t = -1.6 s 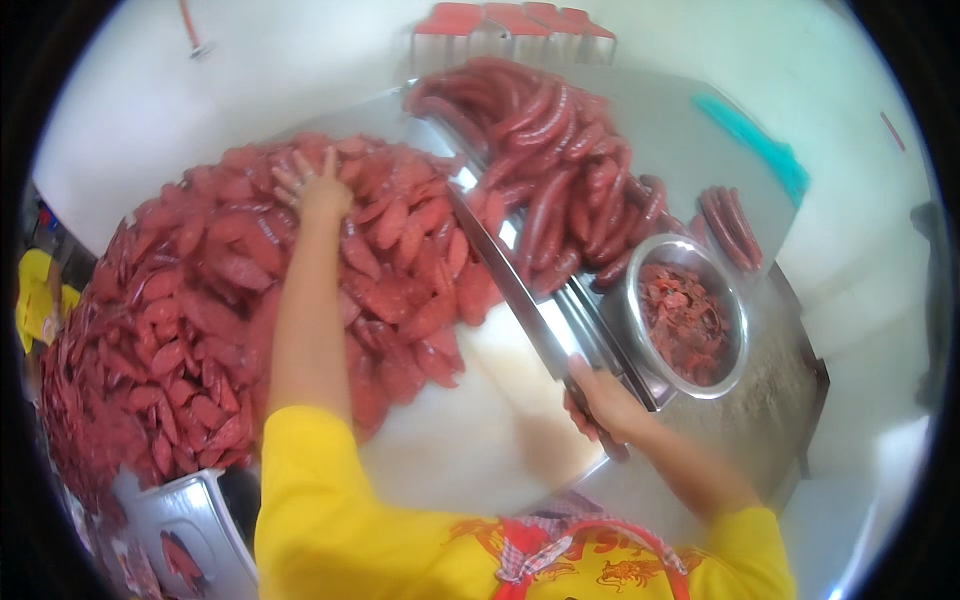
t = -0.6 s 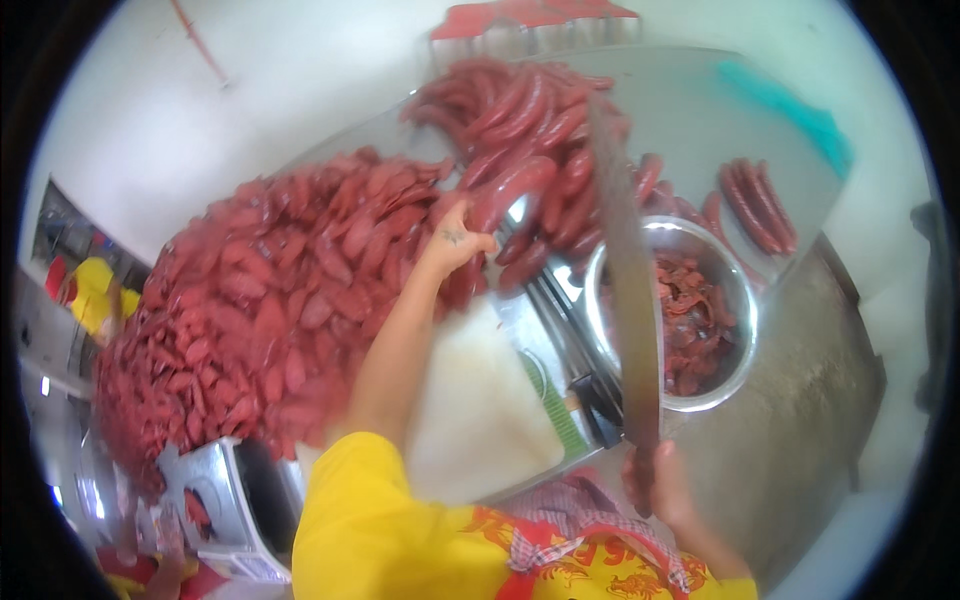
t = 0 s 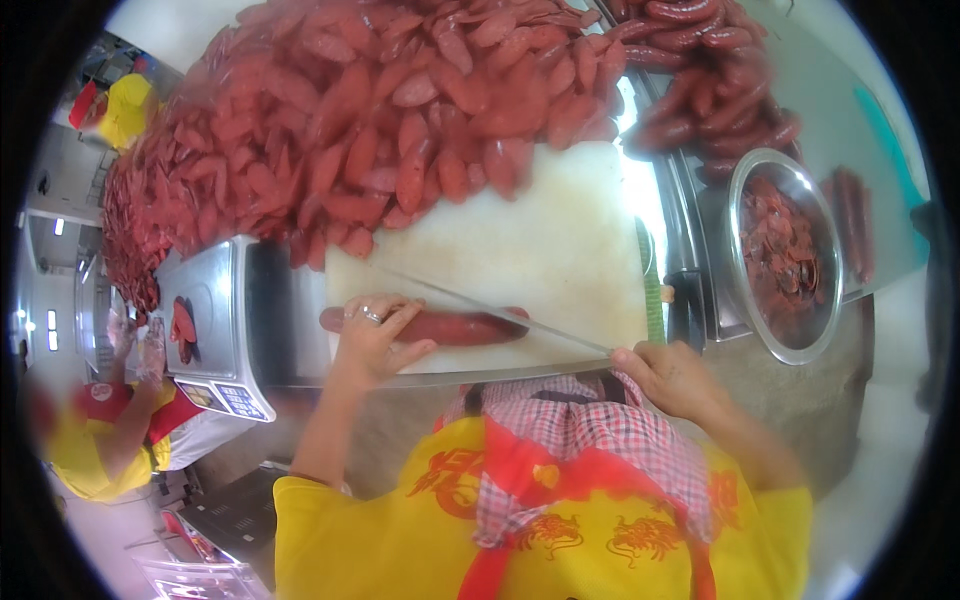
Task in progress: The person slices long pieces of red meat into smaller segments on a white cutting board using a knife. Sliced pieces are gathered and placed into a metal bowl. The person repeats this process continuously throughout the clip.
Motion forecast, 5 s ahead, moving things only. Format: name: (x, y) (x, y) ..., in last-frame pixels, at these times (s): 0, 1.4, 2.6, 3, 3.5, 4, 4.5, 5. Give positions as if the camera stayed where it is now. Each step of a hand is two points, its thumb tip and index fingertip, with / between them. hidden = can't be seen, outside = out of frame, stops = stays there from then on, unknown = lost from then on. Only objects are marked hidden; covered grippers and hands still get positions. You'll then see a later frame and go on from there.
long kitchen knife: (518, 321) (467, 302) (522, 350) (470, 326) (413, 299) (478, 342) (491, 363) (408, 314)
long red sausage: (426, 325) (416, 318) (393, 316) (389, 316) (379, 317) (381, 316) (372, 317) (364, 319)
left hand: (427, 344)/(418, 305) (487, 335)/(478, 325) (464, 338)/(450, 324) (447, 336)/(436, 322) (445, 339)/(432, 330) (437, 339)/(421, 324) (420, 344)/(408, 330) (410, 342)/(393, 326)
right hand: (619, 351)/(640, 371) (540, 333)/(582, 359) (602, 391)/(633, 412) (562, 365)/(599, 388) (478, 332)/(513, 350) (549, 377)/(585, 400) (579, 409)/(615, 437) (474, 350)/(510, 363)

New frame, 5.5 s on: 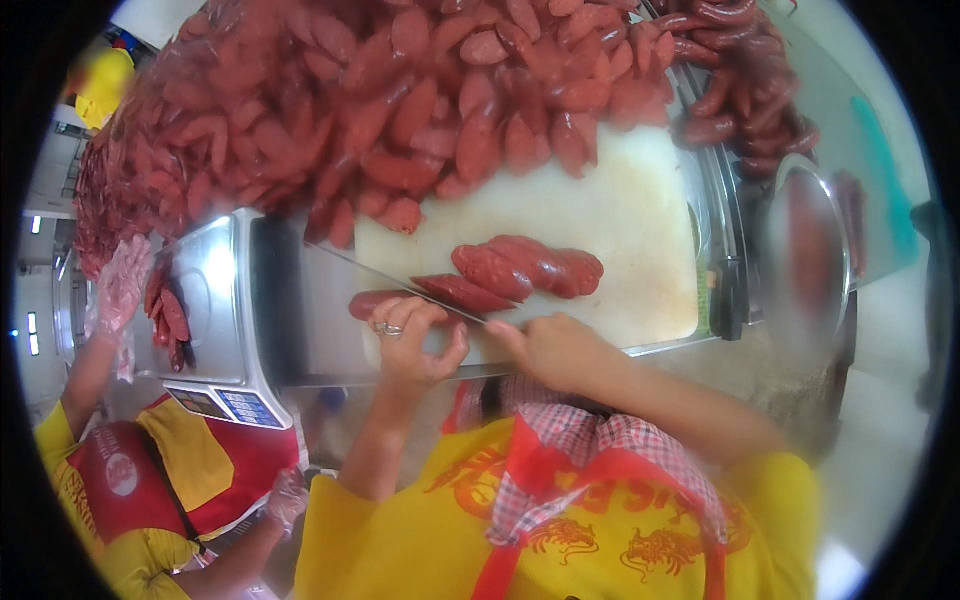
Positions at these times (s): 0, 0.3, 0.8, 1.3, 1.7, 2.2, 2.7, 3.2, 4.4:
long kitchen knife: (423, 294) (489, 300) (579, 355) (467, 298) (537, 345) (542, 356) (467, 315) (423, 300) (611, 297)
long red sausage: (398, 307) (416, 310) (461, 308) (452, 310) (445, 312) (443, 313) (437, 314) (442, 318) hidden
bunch of red sausage slices: (522, 270) (517, 262) (520, 267) (520, 267) (520, 267) (520, 267) (520, 267) (520, 267) (508, 225)
left hand: (451, 327)/(438, 313) (426, 322)/(394, 291) (492, 336)/(490, 320) (485, 335)/(475, 320) (481, 337)/(470, 320) (467, 332)/(457, 318) (461, 334)/(448, 321) (459, 331)/(449, 321) (521, 219)/(460, 200)
right hand: (503, 338)/(528, 347) (566, 323)/(593, 355) (682, 406)/(699, 426) (549, 338)/(571, 350) (623, 384)/(645, 407) (642, 404)/(661, 416) (554, 360)/(563, 354) (504, 346)/(538, 351) (665, 305)/(679, 371)

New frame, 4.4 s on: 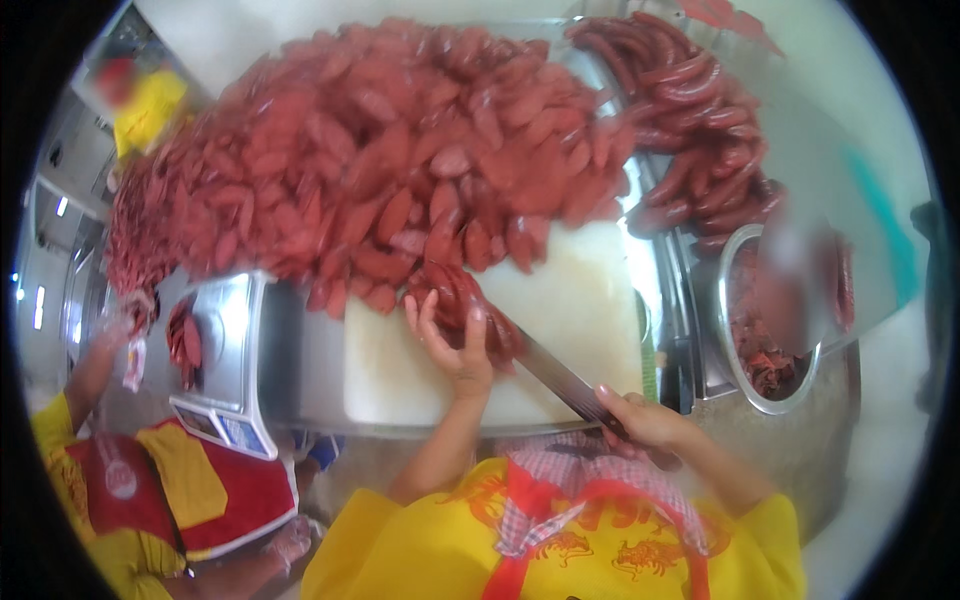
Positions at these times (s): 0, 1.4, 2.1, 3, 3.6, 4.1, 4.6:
long kitchen knife: (552, 375) (732, 281) (718, 270) (602, 331) (586, 354) (609, 306) (701, 321)
long red sausage with dark tip: hidden (649, 146) (598, 94) (455, 349) (476, 362) (569, 307) (653, 317)
left hand: (474, 307)/(428, 289) (635, 151)/(633, 136) (640, 80)/(606, 89) (467, 372)/(434, 336) (548, 388)/(529, 349) (608, 313)/(615, 287) (688, 319)/(691, 295)
right hand: (601, 382)/(619, 443) (743, 365)/(692, 405) (744, 384)/(686, 418) (668, 389)/(664, 436) (655, 405)/(658, 431) (655, 404)/(676, 413) (711, 409)/(730, 423)

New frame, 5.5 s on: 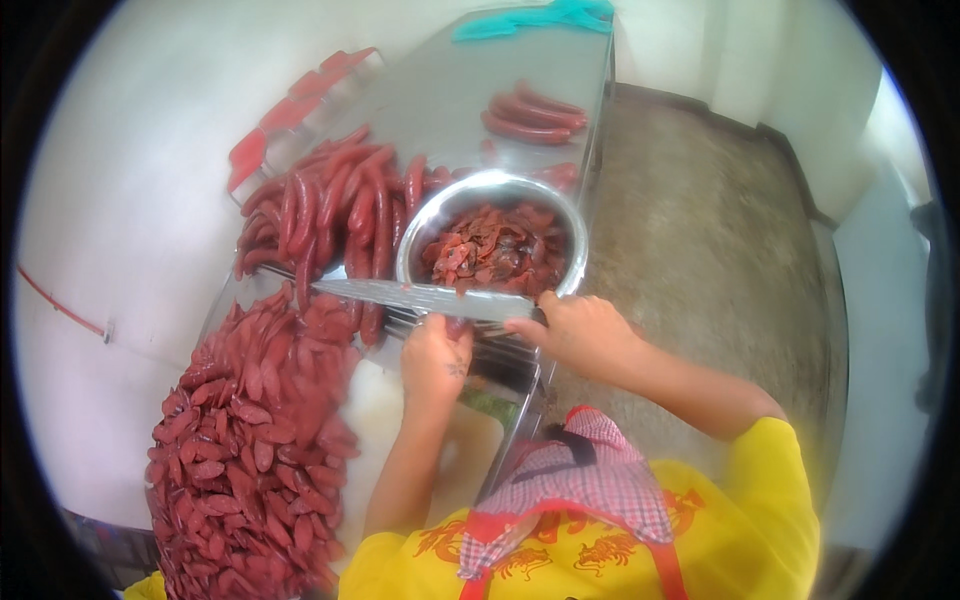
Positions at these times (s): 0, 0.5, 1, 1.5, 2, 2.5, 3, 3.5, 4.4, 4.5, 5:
long kitchen knife: (444, 301) (444, 258) (451, 253) (443, 270) (405, 458) (437, 478) (417, 498) (482, 466) (398, 521) (402, 519) (418, 515)
long red sausage with dark tip: (447, 367) (444, 350) (436, 356) (290, 501) (400, 534) (404, 535) (402, 535) (402, 542) (401, 551) (401, 551) (395, 557)
left hand: (468, 324)/(442, 309) (461, 307)/(435, 294) (469, 304)/(446, 281) (254, 442)/(244, 425) (457, 486)/(421, 476) (449, 506)/(430, 509) (443, 503)/(428, 510) (448, 503)/(429, 506) (445, 520)/(423, 525) stops
right hand: (515, 327)/(557, 321) (517, 290)/(539, 335) (504, 274)/(536, 328) (520, 287)/(554, 343) (466, 428)/(514, 429) (487, 433)/(528, 412) (447, 463)/(494, 442) (527, 423)/(568, 400) (445, 493)/(475, 474) (449, 489)/(480, 471) (464, 484)/(496, 466)

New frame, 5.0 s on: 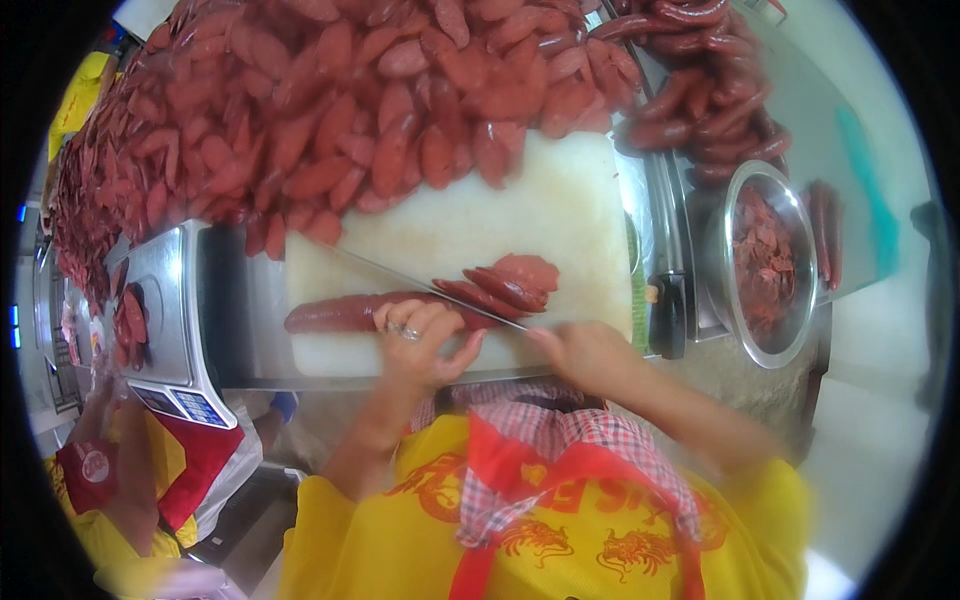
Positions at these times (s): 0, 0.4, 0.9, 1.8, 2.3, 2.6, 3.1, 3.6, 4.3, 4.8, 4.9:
long kitchen knife: (450, 297) (538, 353) (424, 295) (470, 348) (373, 300) (477, 367) (405, 301) (479, 365) (426, 351) (331, 301) (362, 319)
long red sausage with dark tip: (382, 312) (370, 313) (367, 313) (354, 319) (348, 320) (346, 323) (344, 323) (362, 322) (346, 323) stops
bunch of red sausage slices: (504, 285) (504, 285) (504, 285) (504, 285) (504, 285) (504, 285) (472, 278) (464, 278) stops
left hand: (471, 335)/(459, 324) (454, 335)/(441, 320) (441, 332)/(429, 321) (408, 341)/(396, 330) (400, 343)/(388, 332) (388, 343)/(375, 329) (368, 334)/(338, 307) (404, 346)/(392, 340) (376, 346)/(369, 340) (372, 351)/(363, 340) (366, 348)/(355, 336)
right hand: (542, 341)/(566, 354) (632, 395)/(650, 412) (520, 343)/(526, 342) (583, 397)/(609, 417) (457, 345)/(458, 332) (568, 416)/(599, 427) (473, 330)/(505, 349) (589, 416)/(618, 428) (522, 401)/(555, 411) (400, 350)/(444, 358) (438, 368)/(482, 377)

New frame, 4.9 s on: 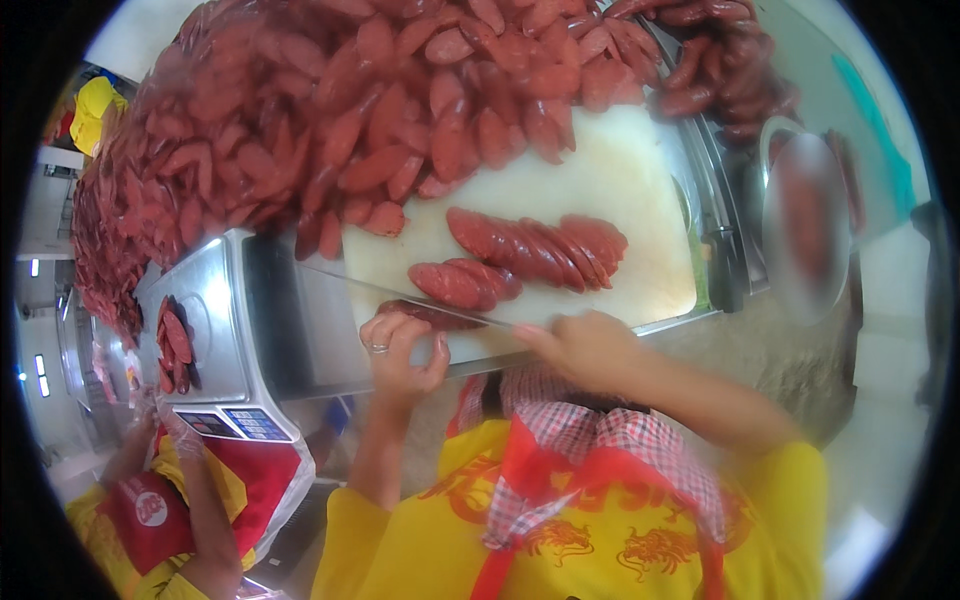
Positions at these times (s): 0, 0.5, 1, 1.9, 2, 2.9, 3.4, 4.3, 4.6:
long kitchen knife: (435, 306) (407, 305) (461, 343) (650, 279) (637, 303) (587, 19) (739, 151) (737, 186) (746, 197)
long red sausage with dark tip: (417, 315) (408, 317) (399, 326) hidden hidden hidden hidden hidden hidden
bunch of red sausage slices: (530, 255) (530, 255) (530, 255) (551, 239) (545, 234) outside hidden hidden hidden
small red sausage end slice: hidden hidden hidden hidden hidden (582, 244) (582, 244) (641, 133) (624, 140)
left hand: (439, 338)/(428, 325) (434, 339)/(428, 327) (420, 339)/(406, 326) (498, 221)/(460, 205) (517, 214)/(466, 196) outside outside (611, 157)/(610, 137) (591, 150)/(592, 138)
right hand: (523, 344)/(561, 351) (485, 336)/(529, 352) (552, 377)/(596, 388) (705, 322)/(702, 382) (694, 323)/(695, 381) (641, 45)/(641, 128) (770, 242)/(734, 303) (770, 285)/(726, 333) (776, 287)/(732, 334)

